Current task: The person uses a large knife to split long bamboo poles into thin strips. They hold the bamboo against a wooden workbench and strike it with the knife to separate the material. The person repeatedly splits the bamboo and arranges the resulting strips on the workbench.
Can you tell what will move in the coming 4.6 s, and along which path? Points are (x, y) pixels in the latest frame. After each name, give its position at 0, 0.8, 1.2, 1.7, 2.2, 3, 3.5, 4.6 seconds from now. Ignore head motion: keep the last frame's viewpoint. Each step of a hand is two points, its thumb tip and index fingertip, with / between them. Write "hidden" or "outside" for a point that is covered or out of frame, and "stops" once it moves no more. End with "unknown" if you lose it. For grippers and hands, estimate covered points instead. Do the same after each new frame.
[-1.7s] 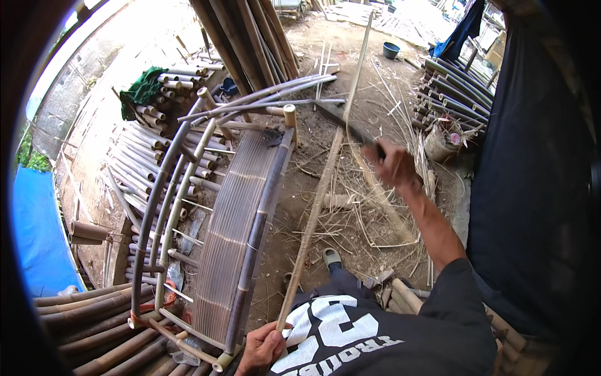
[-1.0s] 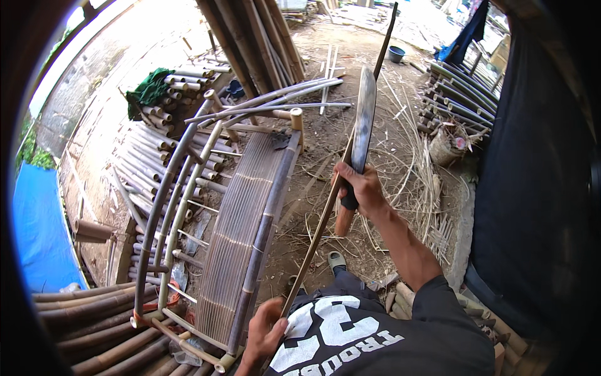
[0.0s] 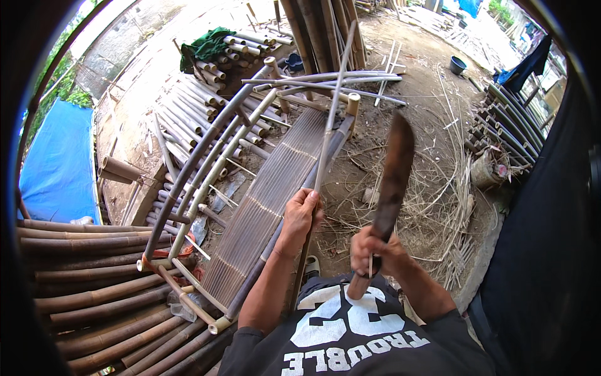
large knife: (388, 202) (344, 192) (340, 209) (375, 162) (442, 121) (526, 98) (346, 205) (354, 188)
thin bamboo strip: (322, 169) (346, 164) (350, 164) (363, 168) (384, 188) (374, 186) (374, 150) (377, 154)
left hand: (315, 193)/(319, 200) (330, 228)/(334, 218) (329, 237)/(331, 219) (326, 260)/(330, 242) (282, 312)/(286, 309) (270, 308)/(275, 304) (348, 201)/(351, 188) (349, 224)/(354, 208)
right hand: (372, 239)/(365, 250) (350, 206)/(368, 203) (353, 211)/(371, 205) (385, 174)/(400, 176) (448, 137)/(458, 148) (523, 109)/(525, 130) (365, 218)/(378, 210) (374, 197)/(388, 193)

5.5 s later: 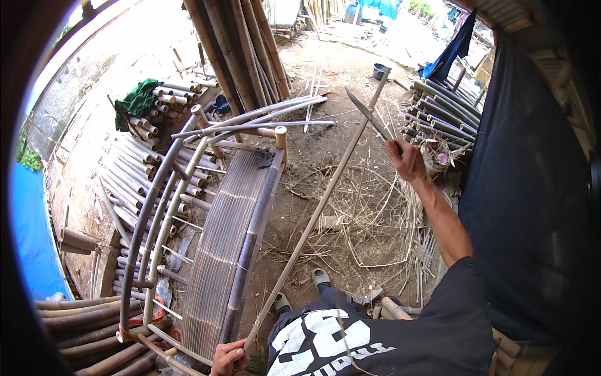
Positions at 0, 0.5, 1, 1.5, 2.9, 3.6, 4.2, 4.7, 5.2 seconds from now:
large knife: (377, 126) (399, 110) (370, 151) (303, 179) (389, 119) (281, 242) (345, 145) (365, 148) (309, 218)
thin bamboo strip: (321, 205) (333, 226) (311, 192) (301, 198) (328, 227) (295, 194) (319, 211) (330, 217) (320, 214)
left hand: (243, 351)/(254, 338) (245, 353)/(256, 343) (278, 306)/(291, 305) (291, 261)/(297, 252) (255, 358)/(258, 351) (283, 253)/(291, 245) (279, 330)/(285, 313) (278, 338)/(285, 328) (315, 252)/(317, 240)
right hand: (386, 147)/(391, 152) (409, 130)/(412, 136) (363, 160)/(359, 163) (313, 200)/(326, 201) (392, 138)/(402, 145) (296, 256)/(313, 239) (358, 171)/(367, 175) (347, 157)/(342, 168) (326, 215)/(340, 204)

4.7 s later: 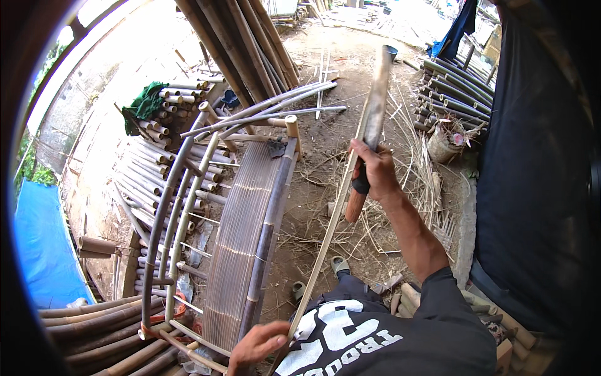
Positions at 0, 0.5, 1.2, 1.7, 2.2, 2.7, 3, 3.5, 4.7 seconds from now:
large knife: (372, 132) (318, 208) (388, 110) (306, 140) (295, 116) (256, 154) (220, 179) (234, 162) (220, 229)
thin bamboo strip: (338, 207) (311, 214) (329, 239) (301, 247) (310, 272) (299, 263) (280, 256) (296, 246) (272, 268)
left hand: (288, 331)/(296, 320) (323, 243)/(326, 231) (328, 311)/(332, 302) (259, 291)/(263, 282) (234, 228)/(234, 218) (214, 270)/(220, 280) (206, 239)/(205, 241) (198, 231)/(197, 237) (202, 303)/(199, 314)
right hand: (353, 143)/(349, 155) (335, 204)/(350, 192) (390, 117)/(391, 128) (323, 141)/(337, 144) (284, 119)/(287, 122) (249, 154)/(254, 150) (224, 183)/(231, 171) (237, 164)/(243, 161) (225, 226)/(223, 227)

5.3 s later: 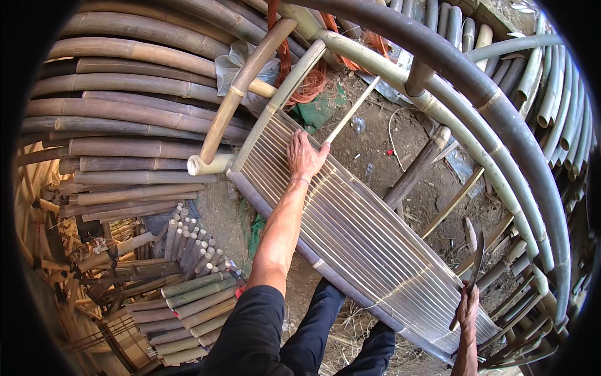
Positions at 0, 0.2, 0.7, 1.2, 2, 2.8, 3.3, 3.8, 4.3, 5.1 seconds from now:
large knife: (473, 274) (469, 271) (442, 282) (434, 287) (463, 348) outside outside outside (223, 329) (232, 375)
dark half-round bamboo pole: (504, 340) (504, 340) (504, 340) (504, 340) (504, 340) outside outside outside outside outside
left hand: (327, 144)/(306, 132) (326, 145)/(308, 130) (327, 148)/(307, 131) (413, 261)/(419, 232) (429, 278)/(436, 252) unknown
right hand: (467, 288)/(465, 283) (463, 286)/(463, 279) (439, 308)/(448, 288) (422, 314)/(438, 299) (449, 355)/(462, 353) outside outside outside (222, 327)/(226, 326) (226, 373)/(234, 372)

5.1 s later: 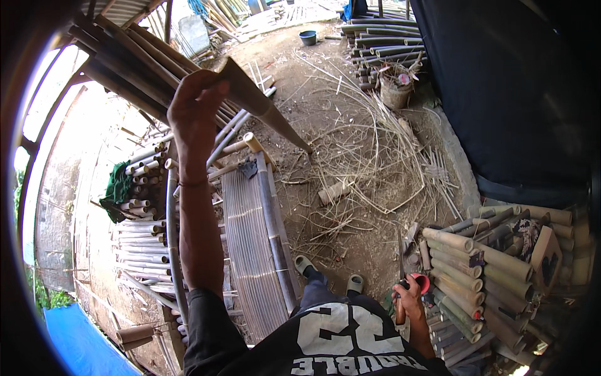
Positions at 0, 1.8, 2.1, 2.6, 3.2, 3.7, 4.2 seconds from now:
large knife: (402, 274) (393, 187) (324, 200) (331, 205) (344, 202) (331, 221) (341, 217)
dark half-round bamboo pole: (265, 111) (281, 153) (310, 169) (325, 172) stops
left hand: (226, 88)/(216, 75) (267, 180)/(262, 162) (315, 209)/(314, 200) (333, 215)/(331, 206) (332, 215)/(331, 203) (336, 232)/(338, 221) (328, 220)/(334, 211)
right hand: (396, 286)/(403, 273) (397, 245)/(396, 228) (355, 258)/(358, 237) (352, 266)/(356, 242) (360, 264)/(361, 247) (354, 279)/(364, 253) (355, 272)/(362, 253)

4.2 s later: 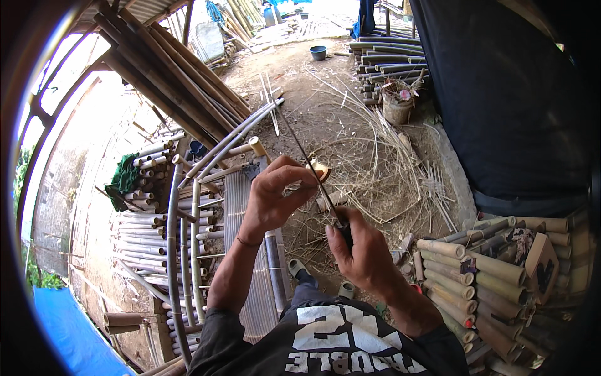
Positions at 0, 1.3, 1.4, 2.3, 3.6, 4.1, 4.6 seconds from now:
large knife: (317, 180) (295, 107) (289, 86) (252, 48) (332, 147) (339, 192) (344, 187)
dark half-round bamboo pole: (318, 173) (283, 107) (279, 76) (224, 70) (311, 97) (316, 106) (334, 134)
left hand: (310, 190)/(313, 179) (306, 46)/(300, 44) (286, 14)/(287, 12) outside (330, 75)/(328, 78) (333, 69)/(334, 73) (347, 141)/(346, 143)
right hand: (328, 230)/(336, 216) (298, 130)/(306, 137) (279, 104)/(291, 112) (251, 66)/(265, 61) (328, 159)/(340, 162) (332, 197)/(338, 202) (342, 192)/(351, 192)

